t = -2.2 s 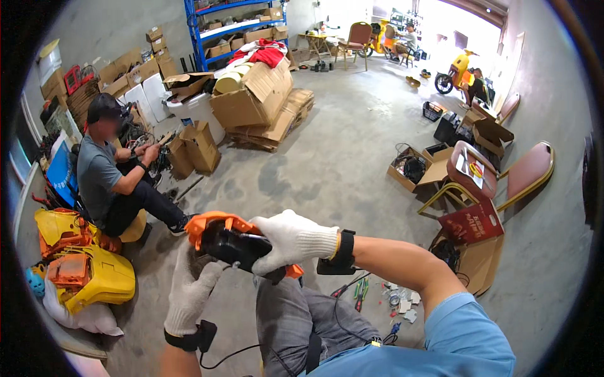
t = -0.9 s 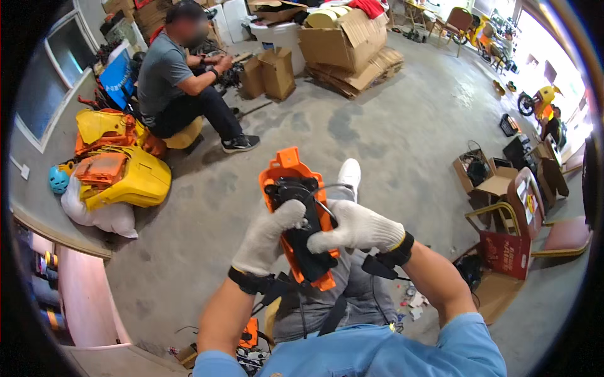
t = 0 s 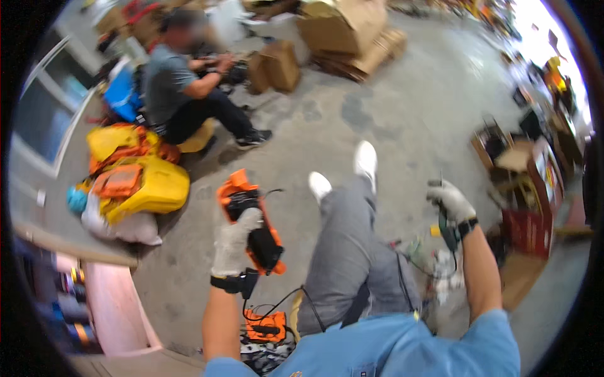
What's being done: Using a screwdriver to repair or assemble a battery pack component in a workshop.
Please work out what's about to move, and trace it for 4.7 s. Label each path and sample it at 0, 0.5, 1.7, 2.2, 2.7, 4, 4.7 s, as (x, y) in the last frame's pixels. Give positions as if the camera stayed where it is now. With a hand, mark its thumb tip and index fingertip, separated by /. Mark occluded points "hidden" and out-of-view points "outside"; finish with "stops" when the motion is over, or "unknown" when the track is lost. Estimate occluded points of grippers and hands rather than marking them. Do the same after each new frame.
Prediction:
orange and black battery pack housing: (252, 223) (263, 279) hidden hidden hidden hidden hidden
green-handled screwdriver: (441, 193) hidden (407, 277) (410, 271) (415, 250) (425, 261) (423, 267)
red and black screwdriver: hidden (405, 262) (405, 262) (402, 267) (406, 247) (397, 251) (397, 251)
green and yellow pliers: (413, 249) (413, 249) (413, 249) (413, 249) (416, 241) (413, 232) (413, 232)
left hand: (257, 212)/(247, 192) (265, 257)/(255, 243) (271, 280)/(259, 268) (311, 250)/(299, 235) (347, 211)/(338, 195) (347, 210)/(340, 193) (316, 235)/(308, 219)
right hand: (430, 194)/(428, 188) (436, 293)/(438, 292) (399, 275)/(402, 279) (400, 271)/(409, 275) (407, 246)/(409, 251) (417, 259)/(418, 263) (417, 270)/(419, 272)

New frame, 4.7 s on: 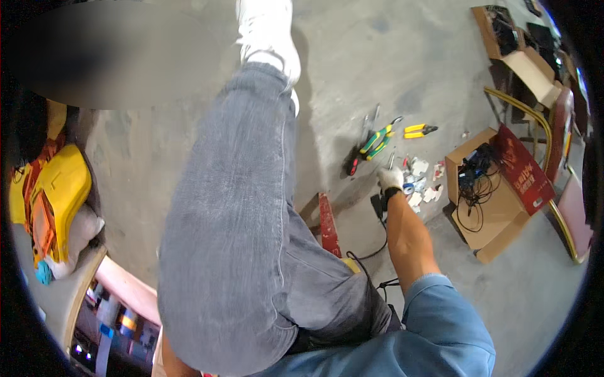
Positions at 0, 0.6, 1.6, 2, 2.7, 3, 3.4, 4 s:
orange and black battery pack housing: hidden (189, 264) outside outside outside outside outside outside
green-handled screwdriver: (390, 167) (423, 172) outside outside outside outside outside outside
left hand: (216, 235)/(194, 202) (187, 257)/(159, 226) outside/(113, 359) outside outside outside outside outside
right hand: (382, 170)/(385, 172) (409, 175)/(410, 170) outside outside outside outside outside outside

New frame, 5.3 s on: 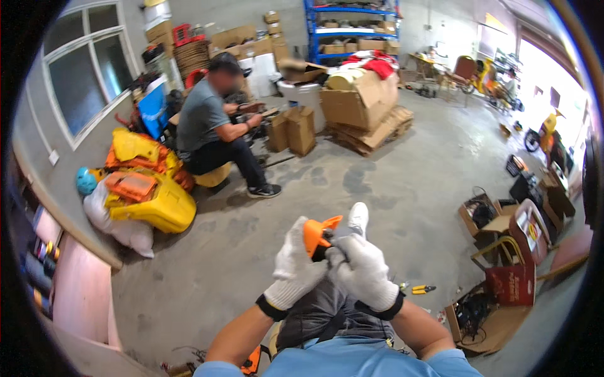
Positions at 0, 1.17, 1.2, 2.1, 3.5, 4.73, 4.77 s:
orange and black battery pack housing: (319, 241) (313, 249) (314, 250) (316, 253) (307, 257) stops
green-handled screwdriver: (342, 254) (346, 251) (346, 250) (346, 258) (356, 274) (346, 274) (347, 274)
left hand: (331, 252)/(302, 221) (322, 261)/(299, 223) (324, 261)/(300, 224) (324, 265)/(305, 231) (320, 262)/(303, 237) (324, 264)/(309, 240) (324, 264)/(308, 240)
right hand: (330, 252)/(335, 244) (327, 260)/(328, 260) (327, 261)/(327, 262) (329, 266)/(333, 263) (358, 282)/(354, 266) (351, 284)/(355, 267) (352, 284)/(355, 266)

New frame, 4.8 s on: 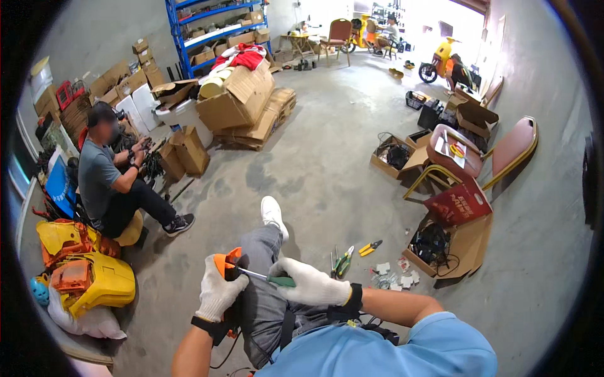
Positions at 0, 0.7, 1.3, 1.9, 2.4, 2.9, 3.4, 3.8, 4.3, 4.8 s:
left hand: (245, 278)/(221, 262) (247, 280)/(220, 264) (249, 270)/(223, 259) (248, 268)/(222, 261) stops
right hand: (278, 286)/(273, 268) (288, 285)/(266, 269) (288, 284)/(271, 269) (294, 284)/(274, 267) (283, 282)/(272, 268) (286, 281)/(272, 266) (287, 284)/(275, 267) (284, 276)/(279, 269) (284, 279)/(274, 267) (291, 281)/(271, 267)

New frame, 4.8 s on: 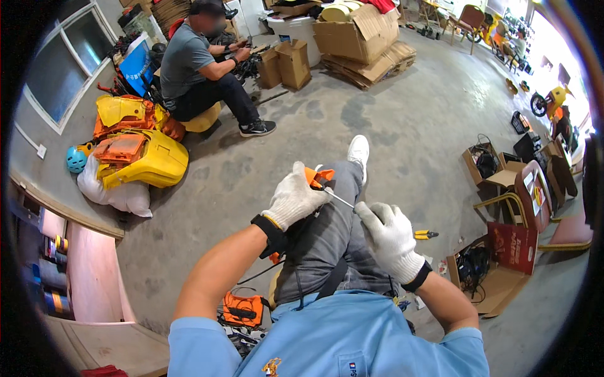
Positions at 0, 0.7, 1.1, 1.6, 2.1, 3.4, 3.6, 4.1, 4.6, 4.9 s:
orange and black battery pack housing: (311, 193) (326, 179) (306, 195) (306, 195) (306, 195) (314, 189) (320, 186) (325, 184) stops
left hand: (330, 191)/(303, 179) (334, 187)/(315, 176) (325, 193)/(300, 178) (324, 192)/(297, 179) (323, 194)/(297, 180) (332, 190)/(306, 178) stops
right hand: (367, 230)/(358, 206) (375, 222)/(369, 205) (362, 230)/(350, 202) (358, 228)/(352, 205) (357, 231)/(349, 207) (366, 215)/(360, 210) (366, 221)/(364, 202) (370, 208)/(360, 204) (373, 223)/(366, 207) (373, 225)/(362, 208)

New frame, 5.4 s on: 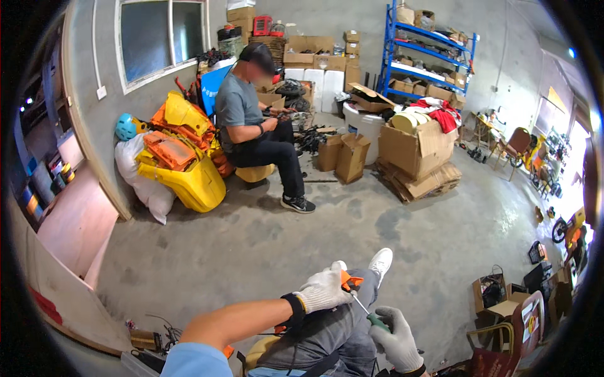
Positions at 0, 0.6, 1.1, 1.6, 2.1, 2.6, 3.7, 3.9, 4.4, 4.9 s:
orange and black battery pack housing: (347, 285) (327, 285) (330, 286) (312, 291) (295, 272) (304, 264) (295, 289) (305, 285) (291, 280) (295, 280)
green-handled screwdriver: (372, 318) (353, 312) (360, 314) (373, 307) (403, 317) (416, 320) (401, 366) (389, 369) outside (346, 369)
left hand: (354, 292)/(336, 273) (342, 292)/(324, 273) (343, 295)/(325, 273) (331, 290)/(323, 267) (310, 258)/(304, 234) (309, 248)/(304, 215) (301, 250)/(305, 258) (313, 244)/(313, 251) (307, 240)/(301, 251) (309, 241)/(303, 253)
right hand: (374, 328)/(376, 315) (357, 330)/(356, 307) (368, 318)/(358, 310) (380, 313)/(366, 307) (409, 317)/(398, 311) (416, 323)/(408, 320) (404, 361)/(403, 363) (388, 362)/(386, 366) (363, 374)/outside (342, 366)/(347, 369)

